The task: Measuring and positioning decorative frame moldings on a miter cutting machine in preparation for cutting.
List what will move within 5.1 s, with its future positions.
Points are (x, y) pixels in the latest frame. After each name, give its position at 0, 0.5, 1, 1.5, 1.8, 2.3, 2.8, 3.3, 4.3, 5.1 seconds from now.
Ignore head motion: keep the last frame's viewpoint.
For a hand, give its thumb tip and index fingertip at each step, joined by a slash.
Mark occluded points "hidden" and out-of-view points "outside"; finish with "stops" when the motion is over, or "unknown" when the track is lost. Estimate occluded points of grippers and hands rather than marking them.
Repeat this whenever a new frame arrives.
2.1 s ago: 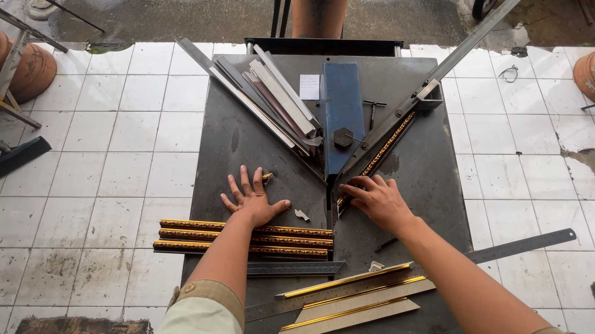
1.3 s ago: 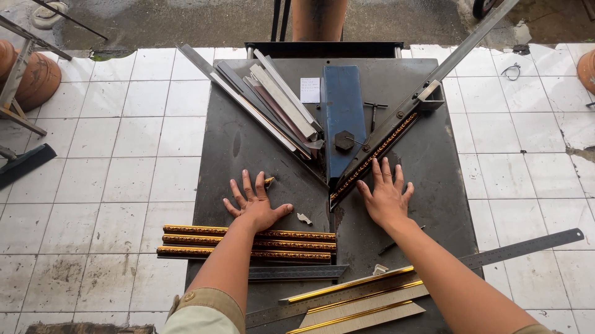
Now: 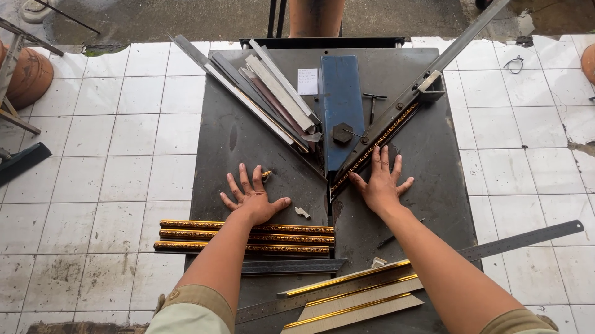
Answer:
black and gold frame molding: (374, 148) (374, 131) (375, 157) (376, 156) (376, 155) (374, 127) (375, 143) (374, 153) (373, 126) (376, 146)
left hand: (288, 200)/(258, 167) (290, 181)/(260, 150) (290, 209)/(259, 176) (289, 209)/(259, 176) (289, 209)/(258, 175) (289, 177)/(260, 146) (290, 193)/(260, 162) (288, 204)/(258, 171) (289, 176)/(258, 146) (288, 200)/(258, 165)
right hand: (352, 174)/(376, 148) (352, 157)/(375, 132) (353, 184)/(378, 158) (353, 183)/(377, 158) (353, 183)/(377, 157) (353, 153)/(375, 129) (352, 169)/(377, 144) (353, 179)/(376, 153) (351, 153)/(374, 129) (352, 173)/(376, 148)

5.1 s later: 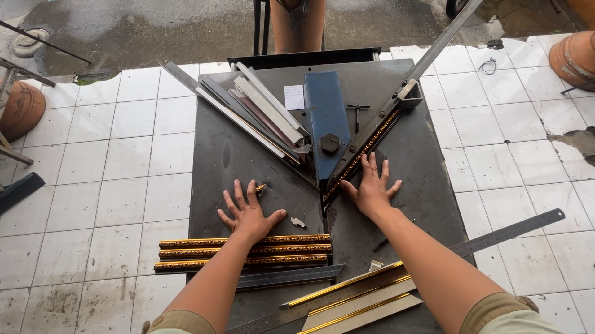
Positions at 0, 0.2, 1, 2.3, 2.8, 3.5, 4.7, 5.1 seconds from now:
cream-colored stop block: (407, 89) (407, 89) (407, 89) (411, 82) (414, 79) (409, 88) stops
left hand: (283, 212)/(252, 181) (284, 217)/(250, 177) (407, 151)/(380, 137) (376, 166)/(373, 141) (375, 172)/(373, 142) (382, 160)/(380, 140) stops
right hand: (342, 182)/(362, 156) (341, 182)/(362, 156) (341, 180)/(360, 158) (388, 99)/(393, 95) (396, 81)/(392, 84) (402, 71)/(402, 73) (387, 93)/(389, 98) (385, 102)/(395, 91)

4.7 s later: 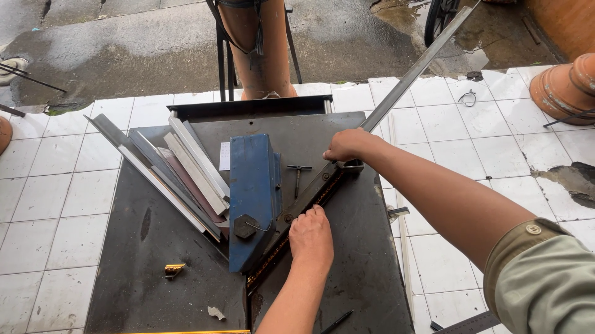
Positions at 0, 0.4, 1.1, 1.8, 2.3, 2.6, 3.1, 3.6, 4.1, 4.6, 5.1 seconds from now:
black and gold frame molding: (296, 229) (296, 230) (295, 229) (295, 229) (295, 230) (294, 230) (295, 230) (296, 230) (295, 230) (293, 230) (286, 242)
left hand: (314, 237)/(315, 211) (315, 237)/(314, 211) (315, 239)/(315, 211) (316, 238)/(315, 210) (314, 241)/(315, 209) (314, 242)/(314, 210) (314, 241)/(315, 210) (315, 244)/(315, 210) (314, 243)/(315, 209) (315, 239)/(313, 211) (250, 313)/outside
right hand: (327, 154)/(333, 157) (326, 165)/(339, 150) (327, 163)/(342, 147) (319, 161)/(338, 148) (337, 141)/(352, 139) (343, 143)/(351, 140) (336, 153)/(354, 145) (336, 150)/(349, 141) (319, 157)/(335, 149) (324, 156)/(326, 147) (289, 267)/(290, 252)

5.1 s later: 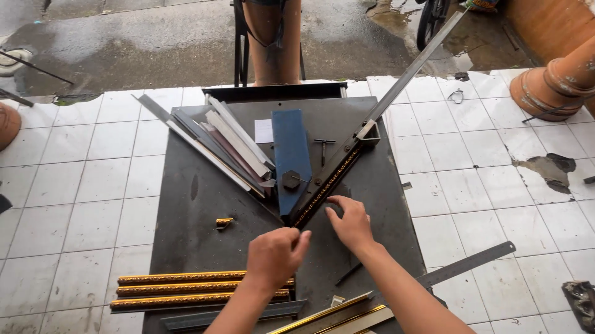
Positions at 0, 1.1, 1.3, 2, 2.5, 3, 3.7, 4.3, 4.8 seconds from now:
black and gold frame molding: (325, 190) (321, 165) (322, 173) (322, 195) (326, 192) (326, 192) (326, 192) (326, 192) (351, 237)
small gold molding offcut: (224, 223) (225, 191) (225, 202) (291, 234) (351, 263) (449, 226) hidden hidden hidden
small pale molding offcut: (268, 242) (268, 242) (268, 242) (258, 264) (353, 262) (457, 224) hidden hidden hidden
left hand: (307, 235)/(291, 254) (233, 217)/(236, 199) (231, 229)/(234, 210) (255, 265)/(260, 259) (350, 275)/(358, 259) (409, 211)/(399, 242) (388, 201)/(417, 213) (294, 223)/(334, 219) (208, 312)/(230, 299)
right hand: (328, 210)/(327, 201) (316, 203)/(311, 179) (317, 214)/(312, 188) (319, 235)/(313, 212) (355, 244)/(340, 244) (457, 213)/(455, 211) (447, 171)/(433, 174) (327, 226)/(321, 213) (306, 248)/(308, 242)

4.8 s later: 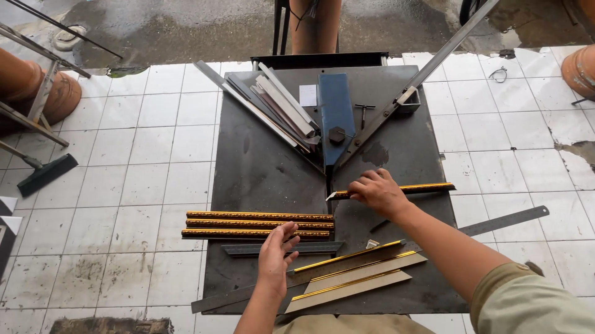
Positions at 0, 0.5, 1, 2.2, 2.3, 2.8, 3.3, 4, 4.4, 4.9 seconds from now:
black and gold frame molding: (392, 190) (353, 234) (357, 264) stops
black and gold frame molding: (259, 216) (259, 216) (259, 216) (283, 168) (282, 159) (284, 152) (288, 146) (289, 146) (289, 137) (290, 128)
left hand: (278, 230)/(293, 224) (283, 235)/(283, 234) (302, 284)/(298, 280) (268, 244)/(280, 260) (283, 234)/(292, 244) (317, 208)/(311, 178) (319, 208)/(307, 169) (319, 206)/(309, 170) (310, 190)/(308, 164) (308, 180)/(309, 152)
right hand: (352, 196)/(354, 191) (317, 243)/(315, 228) (365, 267)/(365, 262) (341, 204)/(342, 199) (350, 195)/(350, 191) (364, 196)/(371, 177) (364, 196)/(373, 178) (364, 196)/(372, 178) (363, 188)/(372, 170) (362, 176)/(371, 159)

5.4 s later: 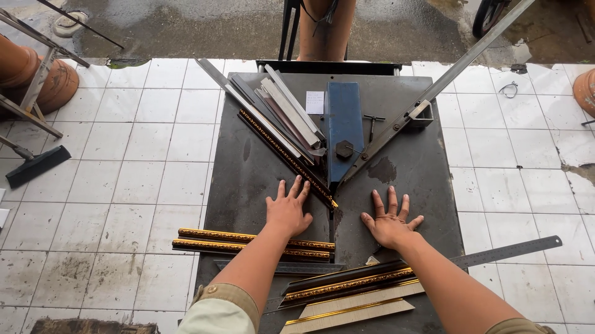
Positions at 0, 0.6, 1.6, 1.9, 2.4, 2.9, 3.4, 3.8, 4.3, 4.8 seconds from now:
black and gold frame molding: (288, 159) (286, 159) (337, 203) (357, 200) (345, 193) (353, 183) (354, 182) (362, 172) stops
small angled molding offcut: hidden (350, 212) (379, 232) stops
left hand: (305, 216)/(307, 184) (306, 220)/(307, 187) (287, 221)/(281, 207) (315, 227)/(308, 215) (288, 203)/(284, 188) (295, 201)/(285, 188) stops
right hand: (365, 214)/(375, 194) (345, 216)/(347, 217) (393, 194)/(396, 186) (376, 203)/(382, 193) (356, 198)/(365, 178) (365, 174)/(375, 159) (363, 181)/(373, 164) (372, 167)/(385, 152) (377, 168)/(388, 152) (353, 190)/(373, 166)

